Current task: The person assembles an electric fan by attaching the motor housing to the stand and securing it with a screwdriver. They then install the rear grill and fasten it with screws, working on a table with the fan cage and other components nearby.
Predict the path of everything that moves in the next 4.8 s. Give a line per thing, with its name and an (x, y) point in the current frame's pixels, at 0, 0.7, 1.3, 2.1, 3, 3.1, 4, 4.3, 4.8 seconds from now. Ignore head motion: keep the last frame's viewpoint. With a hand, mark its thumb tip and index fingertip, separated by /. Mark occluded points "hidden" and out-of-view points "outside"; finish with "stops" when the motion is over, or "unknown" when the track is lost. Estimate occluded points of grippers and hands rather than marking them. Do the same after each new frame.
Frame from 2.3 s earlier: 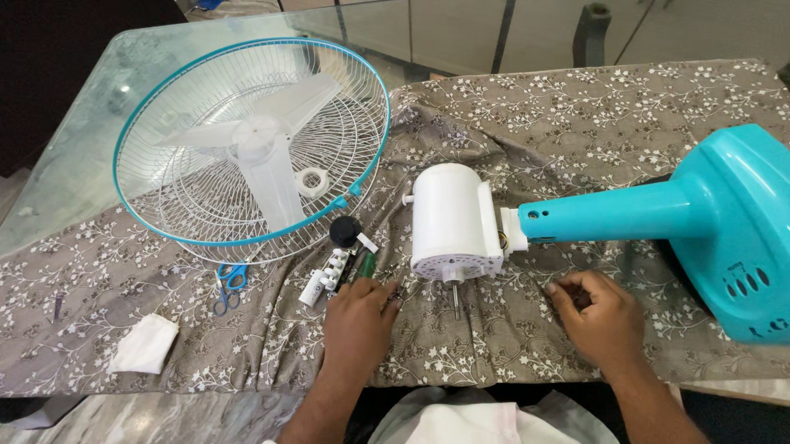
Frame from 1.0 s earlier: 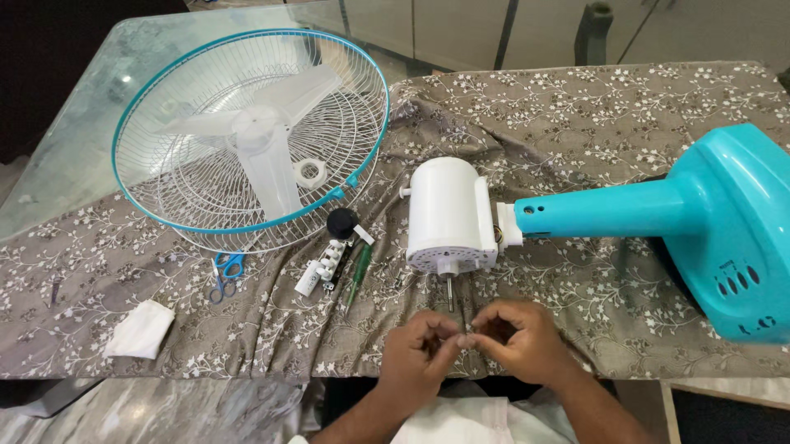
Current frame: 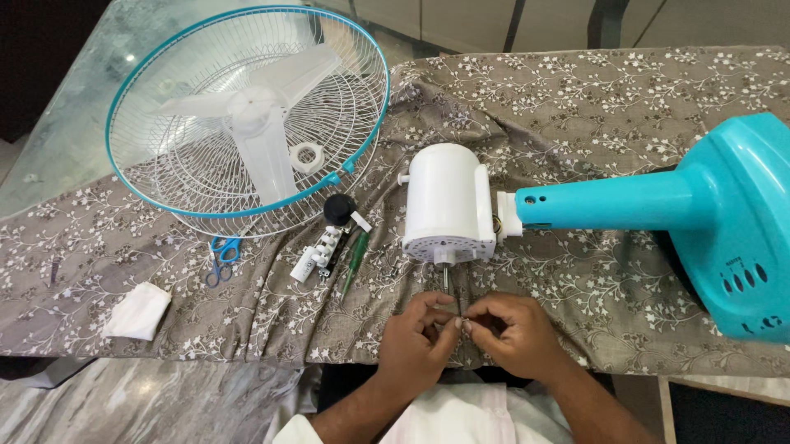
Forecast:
small metal screw: (462, 319) (464, 318) (465, 316) (491, 302) hidden hidden hidden hidden hidden
left hand: (457, 322)/(448, 302) (386, 283)/(385, 266) (379, 283)/(379, 264) (466, 318)/(459, 288) (403, 288)/(403, 274) (380, 275)/(378, 262) (380, 252)/(384, 235) stops
right hand: (468, 328)/(469, 317) (466, 325)/(470, 319) (466, 323)/(470, 316) (492, 310)/(494, 302) (471, 332)/(473, 317) (471, 334)/(473, 319) (476, 328)/(476, 312) stops

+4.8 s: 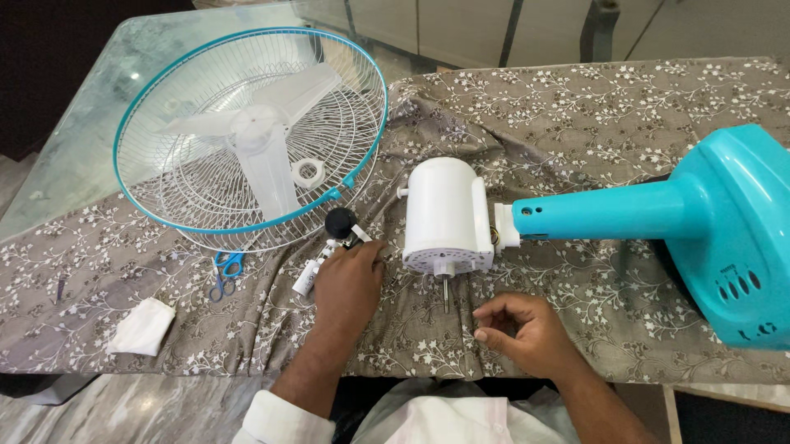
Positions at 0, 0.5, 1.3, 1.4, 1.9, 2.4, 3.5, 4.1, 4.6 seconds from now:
left hand: (382, 266)/(383, 245) (411, 297)/(405, 280) (450, 334)/(447, 324) (444, 331)/(439, 320) (438, 333)/(438, 317) (432, 321)/(427, 302) (384, 268)/(379, 262) (390, 258)/(388, 253) (383, 257)/(381, 237)
right hand: (479, 336)/(478, 321) (476, 339)/(476, 323) (463, 338)/(465, 334) (455, 331)/(458, 327) (450, 327)/(451, 322) (455, 322)/(443, 315) (474, 308)/(474, 303) stops

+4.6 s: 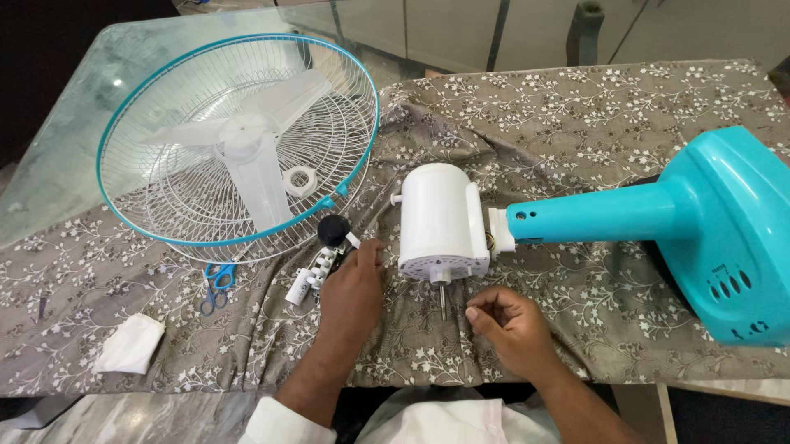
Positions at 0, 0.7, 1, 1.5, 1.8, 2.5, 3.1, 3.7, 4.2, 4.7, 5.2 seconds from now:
small metal screw: hidden hidden hidden hidden (503, 303) (488, 306) (482, 301) hidden hidden hidden hidden
left hand: (379, 264)/(376, 243) (372, 271)/(374, 245) (383, 272)/(377, 262) (485, 318)/(485, 311) (495, 307)/(490, 298) (485, 315)/(478, 276) (481, 326)/(479, 286) (429, 300)/(422, 287) (437, 305)/(444, 291) (436, 304)/(435, 289) (437, 304)/(427, 278)
right hand: (471, 315)/(469, 311) (473, 315)/(472, 311) (471, 316)/(470, 310) (487, 309)/(479, 301) (508, 303)/(499, 295) (490, 313)/(491, 307) (490, 309)/(489, 303) (576, 284)/(583, 276) (566, 284)/(573, 277) (572, 281)/(580, 276) (585, 276)/(589, 269)

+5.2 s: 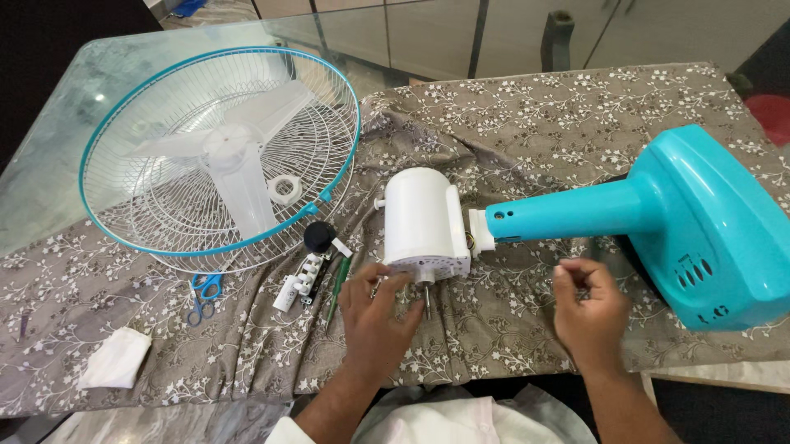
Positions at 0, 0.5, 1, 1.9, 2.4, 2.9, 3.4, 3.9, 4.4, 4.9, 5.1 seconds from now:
teal fan stand with white motor housing: (588, 208) (588, 208) (588, 208) (597, 202) (592, 198) (595, 191) (598, 184) (601, 186) (599, 193) (598, 191) (596, 186)
left hand: (420, 305)/(408, 279) (414, 293)/(381, 249) (416, 294)/(381, 250) (406, 294)/(384, 250) (409, 291)/(389, 247) (379, 249)/(442, 267) (388, 226)/(451, 233) (394, 228)/(448, 231) (382, 225)/(448, 230) stops
right hand: (558, 270)/(562, 263) (437, 307)/(440, 322) (425, 302)/(423, 322) (442, 307)/(434, 324) (433, 296)/(437, 319) (444, 261)/(445, 290) (454, 251)/(456, 282) (451, 255)/(454, 285) stops

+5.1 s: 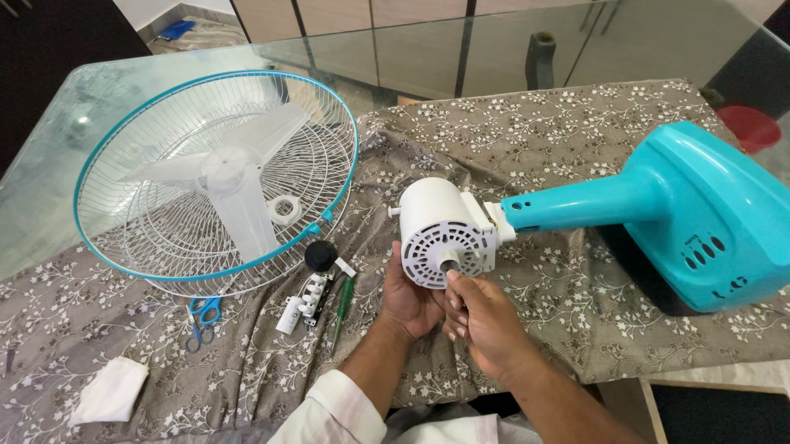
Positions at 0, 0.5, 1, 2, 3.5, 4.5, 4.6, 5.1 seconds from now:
teal fan stand with white motor housing: (596, 201) (593, 196) (591, 194) (593, 191) (629, 227) (639, 232) stops
left hand: (391, 239)/(451, 243) (389, 242)/(446, 240) (382, 244)/(445, 233) (389, 238)/(449, 235) (413, 263)/(400, 222) (487, 271)/(489, 256) (486, 279)/(491, 263) (500, 265)/(505, 247)
right hand: (456, 273)/(459, 304) (463, 271)/(463, 307) (496, 272)/(489, 282) (461, 271)/(457, 266) (472, 254)/(478, 239) (527, 265)/(525, 246) (524, 272)/(524, 246) (494, 310)/(527, 230)

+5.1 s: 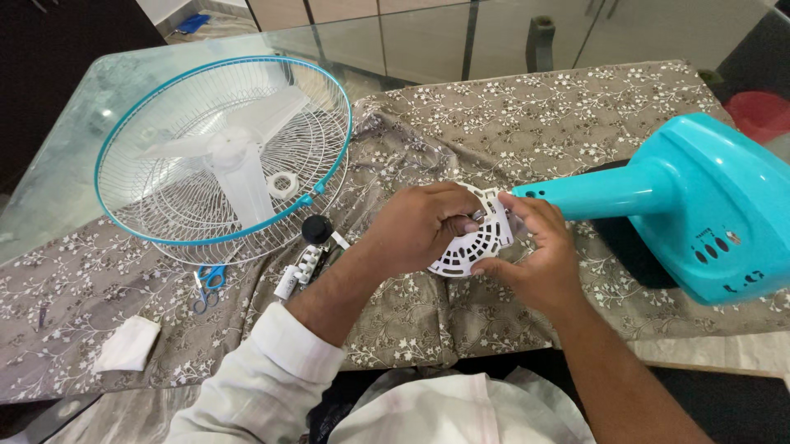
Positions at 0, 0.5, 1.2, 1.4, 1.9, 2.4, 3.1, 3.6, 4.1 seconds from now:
right hand: (470, 274)/(503, 197) (469, 274)/(504, 199) (524, 224)/(530, 196) (505, 238)/(501, 224) (477, 254)/(479, 241) (467, 253)/(472, 251) (469, 256)/(465, 248) (472, 254)/(471, 244) (465, 254)/(467, 244)

